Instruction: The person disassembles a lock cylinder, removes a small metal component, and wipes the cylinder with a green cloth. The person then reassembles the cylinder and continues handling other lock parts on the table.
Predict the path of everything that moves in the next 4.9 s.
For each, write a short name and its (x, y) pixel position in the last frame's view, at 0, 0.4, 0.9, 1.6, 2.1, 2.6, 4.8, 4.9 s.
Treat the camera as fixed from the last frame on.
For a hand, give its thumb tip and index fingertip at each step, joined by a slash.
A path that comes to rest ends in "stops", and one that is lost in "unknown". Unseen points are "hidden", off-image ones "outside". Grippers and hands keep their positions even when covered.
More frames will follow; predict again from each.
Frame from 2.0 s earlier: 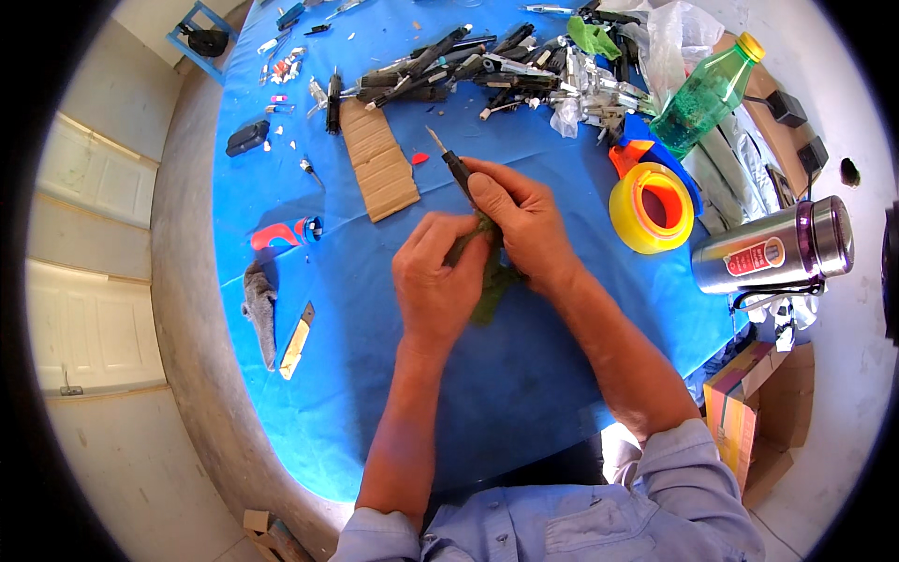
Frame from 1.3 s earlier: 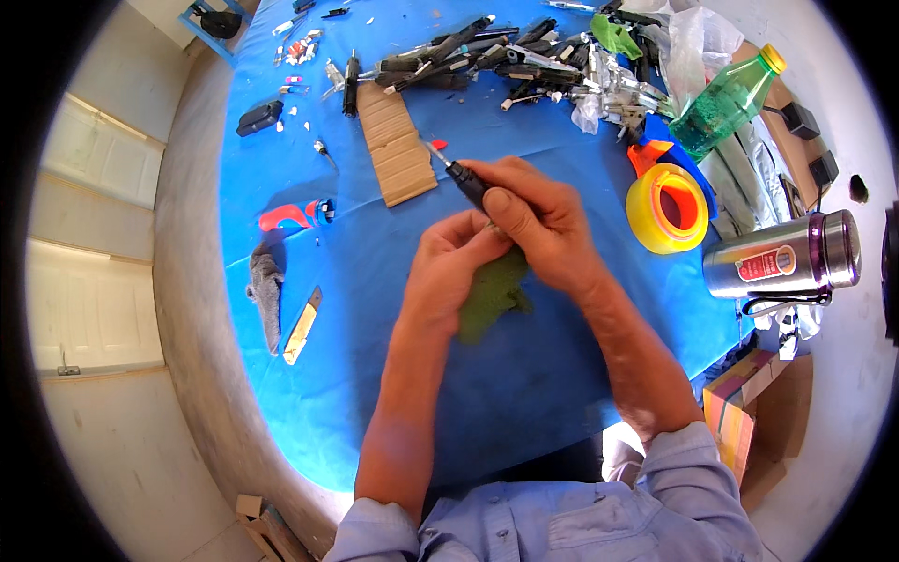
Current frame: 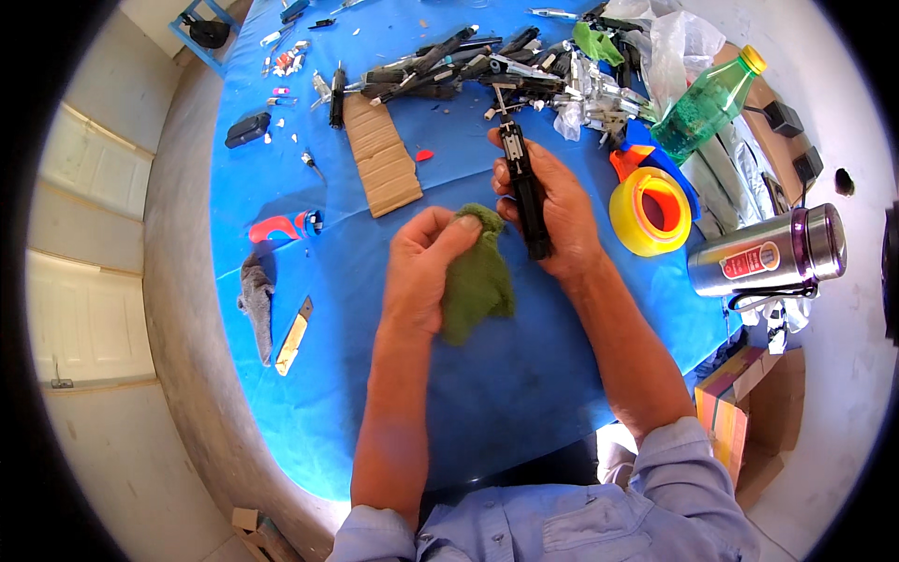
black cylindrical device with metal tip: (524, 185) (524, 183) (539, 177) (512, 124) (664, 431) (591, 471) (526, 458) (526, 459)
green wiping cloth: (476, 274) (458, 269) (402, 260) (450, 280) (443, 411) (421, 403) (497, 443) (497, 442)
left hand: (469, 221)/(470, 229) (427, 208)/(437, 208) (346, 208)/(367, 195) (419, 220)/(433, 218) (430, 385)/(431, 390) (417, 375)/(417, 381) (518, 464)/(515, 462) (518, 462)/(515, 461)
right hand: (534, 145)/(496, 139) (535, 142)/(497, 137) (546, 134)/(522, 123) (515, 163)/(515, 136) (674, 416)/(670, 401) (597, 460)/(588, 461) (543, 442)/(529, 437) (544, 442)/(529, 437)

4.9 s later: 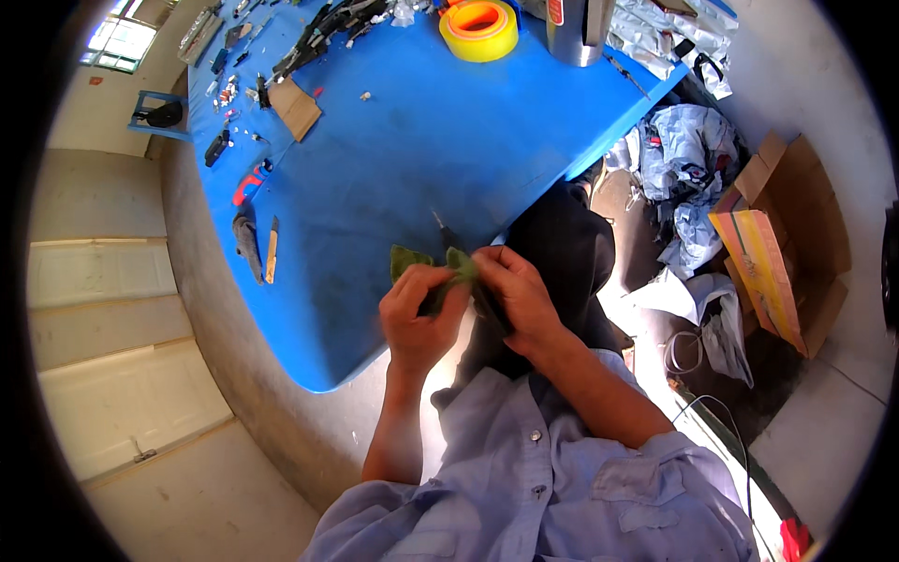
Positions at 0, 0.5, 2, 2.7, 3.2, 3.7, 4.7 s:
black cylindrical device with metal tip: (475, 284) (465, 262) (451, 239) (462, 248) (464, 249) (467, 252) (471, 257)
green wiping cloth: (433, 268) (449, 254) (471, 263) (424, 270) (379, 273) stops
flat yellowish utility blade: (271, 250) (271, 250) (271, 250) (271, 250) (271, 253) (270, 245) (441, 267)
left hand: (453, 278)/(445, 275) (444, 248)/(439, 250) (459, 262)/(454, 260) (390, 234)/(386, 232) (281, 261)/(273, 260) (268, 251)/(264, 253) (440, 272)/(430, 260)
right hand: (481, 257)/(471, 260) (476, 288)/(464, 292) (482, 264)/(471, 285) (487, 259)/(472, 282) (493, 260)/(479, 282) unknown

